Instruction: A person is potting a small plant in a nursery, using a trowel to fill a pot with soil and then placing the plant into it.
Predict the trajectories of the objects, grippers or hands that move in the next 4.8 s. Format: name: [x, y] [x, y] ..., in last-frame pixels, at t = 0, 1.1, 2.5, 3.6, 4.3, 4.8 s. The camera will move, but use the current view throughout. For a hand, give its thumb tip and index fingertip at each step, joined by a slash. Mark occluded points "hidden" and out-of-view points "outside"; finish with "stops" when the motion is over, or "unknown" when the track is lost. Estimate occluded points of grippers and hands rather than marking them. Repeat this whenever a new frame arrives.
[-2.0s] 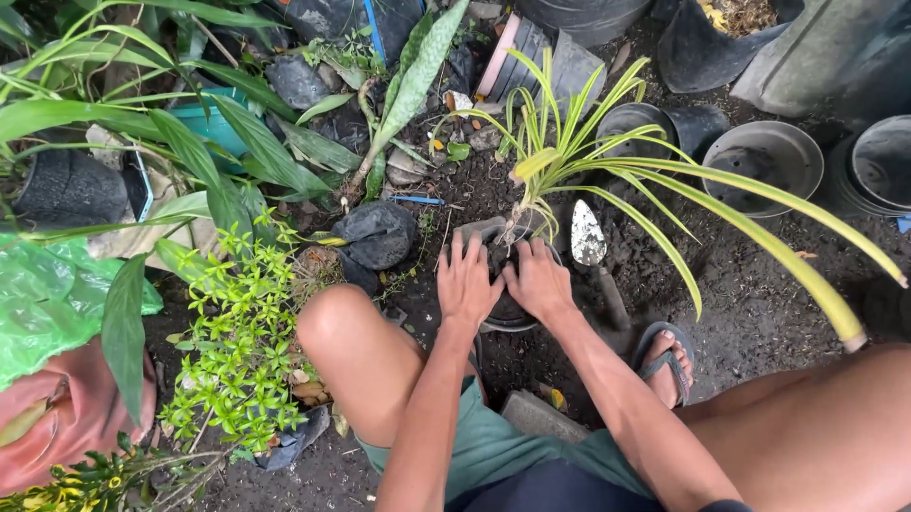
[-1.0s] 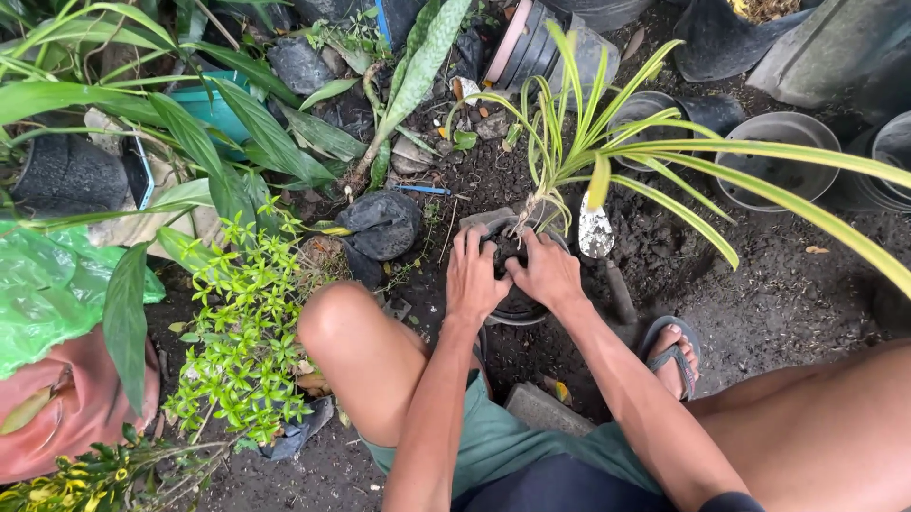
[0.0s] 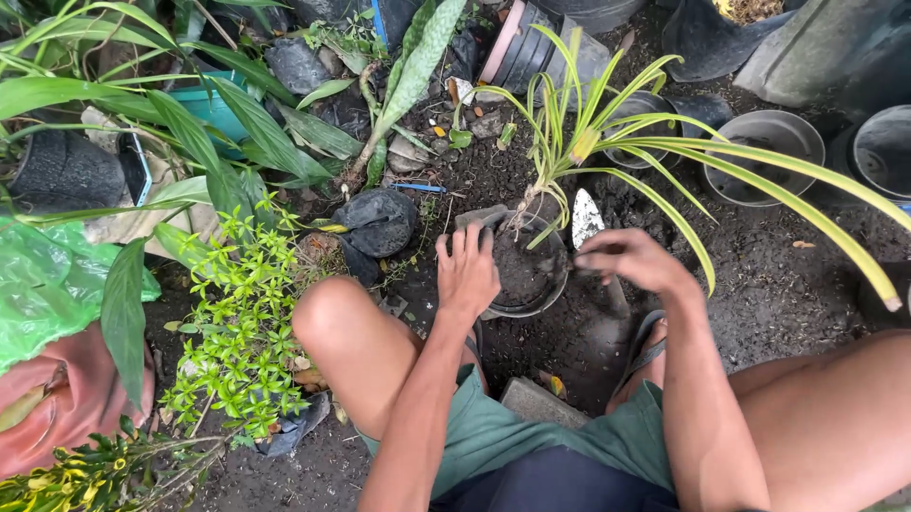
metal garden trowel: [591, 235] [591, 235] [586, 236] [616, 233] [587, 246] [590, 247]
left hand: [490, 264]/[489, 234] [481, 230]/[474, 231] [498, 228]/[487, 221] [477, 266]/[475, 258] [481, 281]/[470, 254] [487, 281]/[472, 266]
right hand: [583, 265]/[577, 257] [512, 260]/[528, 251] [611, 248]/[606, 254] [608, 258]/[605, 273] [585, 268]/[589, 279] [586, 270]/[598, 281]

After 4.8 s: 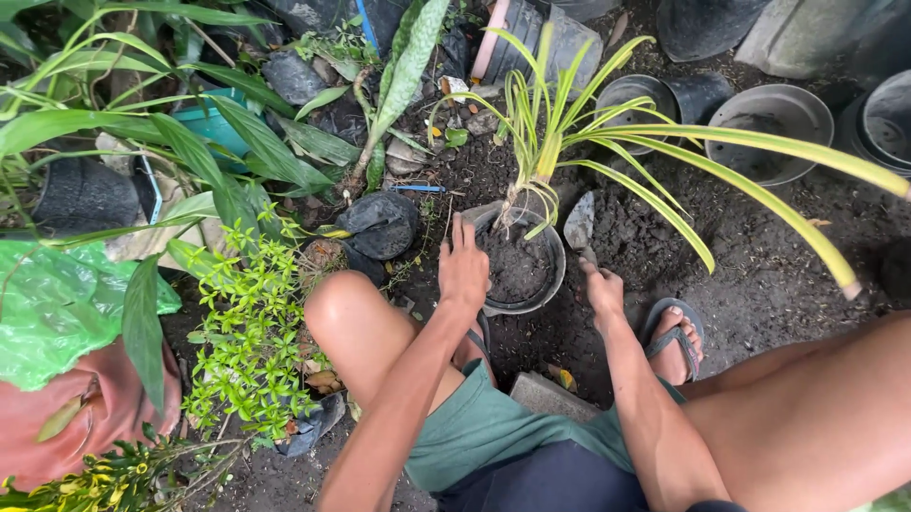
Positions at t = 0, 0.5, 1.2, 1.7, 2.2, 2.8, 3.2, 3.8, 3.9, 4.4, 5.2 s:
metal garden trowel: [582, 238] [581, 241] [582, 245] [589, 249] [617, 349] [565, 306] [539, 302] [534, 302] [527, 303] [499, 309] [530, 298]
left hand: [481, 277]/[466, 262] [494, 287]/[473, 268] [520, 276]/[514, 273] [517, 236]/[513, 246] [476, 198]/[480, 215] [482, 206]/[482, 218] [484, 206]/[481, 216] [485, 204]/[481, 212] [485, 205]/[487, 212] [493, 208]/[495, 218] [478, 213]/[497, 218]
right hand: [582, 261]/[596, 271] [583, 264]/[587, 277] [584, 270]/[596, 280] [598, 260]/[594, 271] [640, 379]/[630, 363] [593, 293]/[605, 273] [567, 286]/[580, 267] [558, 289]/[578, 275] [548, 291]/[572, 273] [524, 295]/[540, 286] [568, 297]/[581, 278]

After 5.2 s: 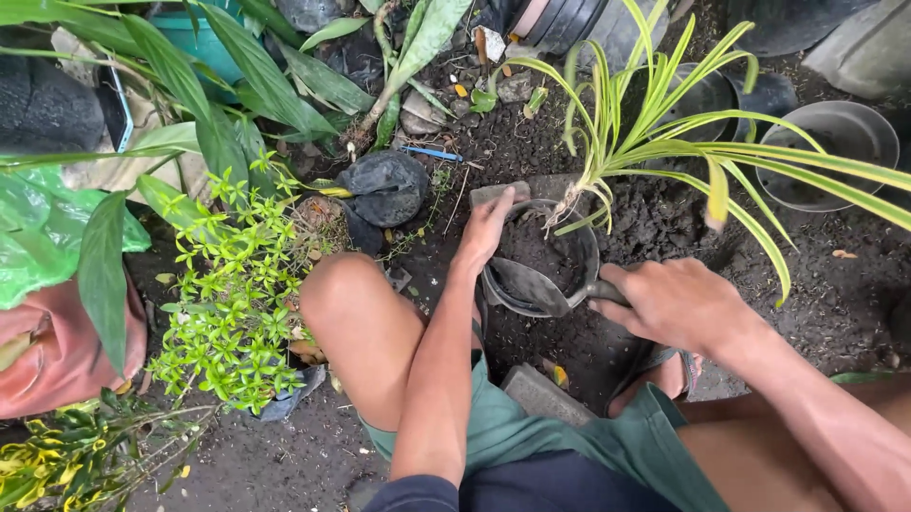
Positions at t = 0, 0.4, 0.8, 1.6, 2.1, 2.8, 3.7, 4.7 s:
metal garden trowel: [561, 299] [543, 297] [533, 303] [535, 274] [542, 285] [558, 260] [555, 260] [604, 307]
left hand: [511, 192]/[529, 200] [515, 193]/[529, 200] [515, 193]/[528, 201] [526, 197]/[529, 200] [526, 196]/[529, 200] [487, 185]/[526, 201] [531, 201]/[532, 204] [522, 200]/[521, 203]
right hand: [607, 306]/[622, 287] [587, 312]/[600, 295] [576, 320]/[592, 301] [578, 289]/[565, 271] [588, 309]/[576, 288] [598, 279]/[590, 266] [595, 277]/[584, 266] [667, 320]/[651, 283]

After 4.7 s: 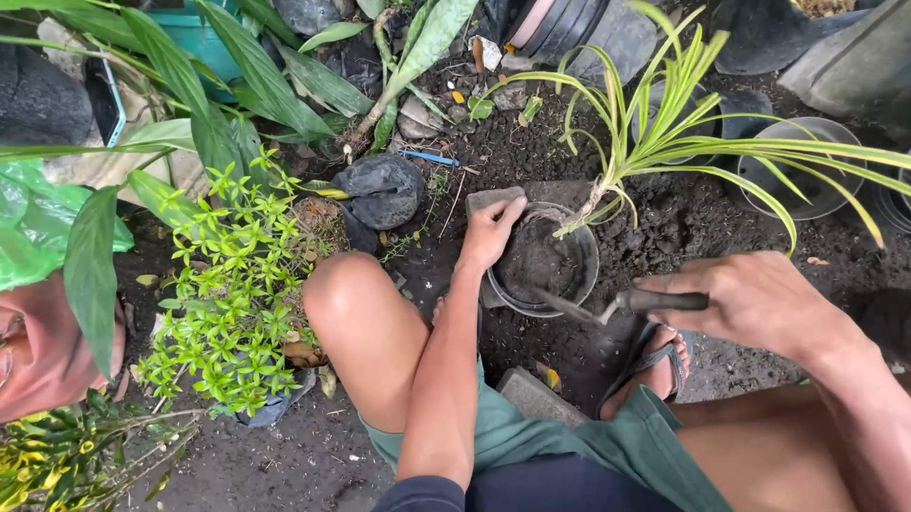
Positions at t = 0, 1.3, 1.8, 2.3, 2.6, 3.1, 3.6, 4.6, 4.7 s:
metal garden trowel: [605, 310] [551, 294] [577, 289] [693, 269] [714, 273] [627, 306] [607, 321] [542, 310] [539, 308]
soil-filled grey plastic pot: [542, 259] [539, 258] [543, 254] [543, 253] [547, 251] [532, 275] stops
left hand: [521, 203]/[519, 206] [528, 210]/[528, 205] [526, 211]/[523, 203] [523, 206]/[518, 202] [528, 204]/[518, 200] [540, 221]/[530, 224] [542, 218]/[535, 220] [543, 210]/[539, 210] [545, 211]/[540, 212]
right hand: [667, 322]/[651, 286] [593, 290]/[598, 278] [621, 291]/[612, 255] [776, 291]/[769, 269] [791, 298]/[787, 258] [710, 313]/[666, 276] [710, 321]/[648, 285] [580, 289]/[584, 289] [577, 290]/[577, 282]

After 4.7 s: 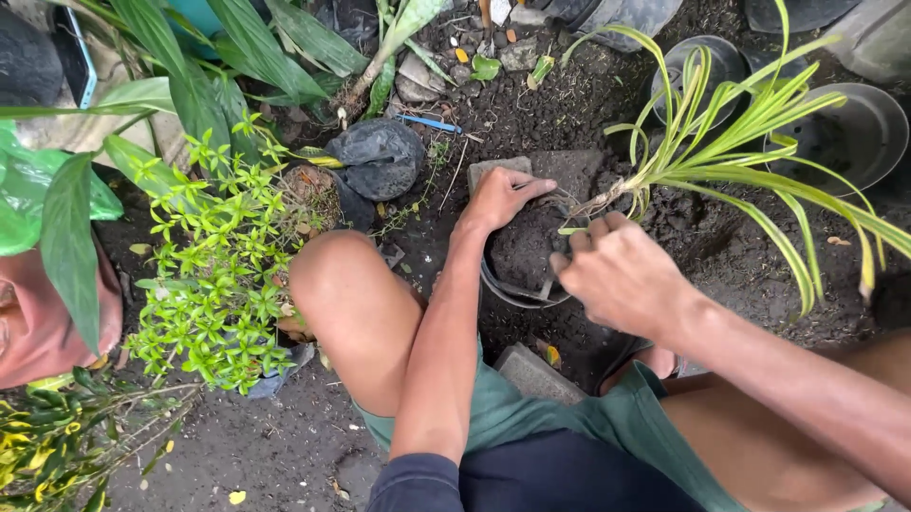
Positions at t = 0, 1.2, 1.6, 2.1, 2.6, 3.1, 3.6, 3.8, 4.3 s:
striped long-leaf plant: [660, 168] [660, 168] [660, 168] [660, 168] [660, 168] [660, 168] [681, 160] [672, 167] [762, 257]
metal garden trowel: [544, 290] [584, 311] [530, 305] [557, 311] [578, 333] [689, 244] [601, 178] stops
soil-filled grey plastic pot: [530, 250] [536, 252] [534, 249] [537, 253] [536, 253] [536, 250] [549, 244] [545, 246] [555, 238]
left hand: [551, 187]/[546, 188] [549, 200]/[543, 192] [552, 198]/[547, 196] [549, 201]/[545, 198] [549, 199]/[542, 193] [545, 196]/[537, 193] [539, 183]/[533, 186] [539, 185]/[532, 188] [535, 179]/[524, 182]
right hand: [584, 271]/[584, 263] [657, 318]/[626, 279] [577, 307]/[594, 310] [621, 329]/[591, 300] [661, 377]/[627, 321] [726, 271]/[736, 248] [568, 236]/[578, 196] [562, 208]/[564, 202] [603, 248]/[602, 241]

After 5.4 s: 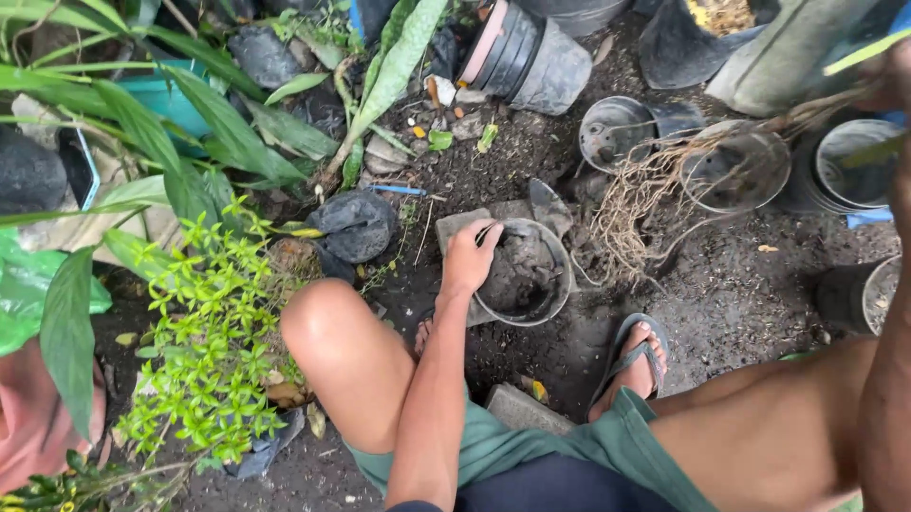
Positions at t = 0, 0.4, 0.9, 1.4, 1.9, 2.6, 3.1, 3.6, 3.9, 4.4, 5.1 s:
striped long-leaf plant: [829, 145] [906, 94] outside outside outside outside [892, 66] [827, 76] [773, 98] [781, 89] [774, 79]
soil-filled grey plastic pot: [521, 272] [522, 264] [548, 263] stops
left hand: [496, 228]/[494, 222] [477, 235]/[480, 222] [585, 203]/[576, 195] [714, 271]/[701, 235] [697, 279]/[702, 268] [706, 289]/[710, 263] [655, 227]/[657, 237] [660, 216]/[666, 208] [628, 211]/[637, 217] [665, 213]/[669, 206] [652, 205]/[657, 206]

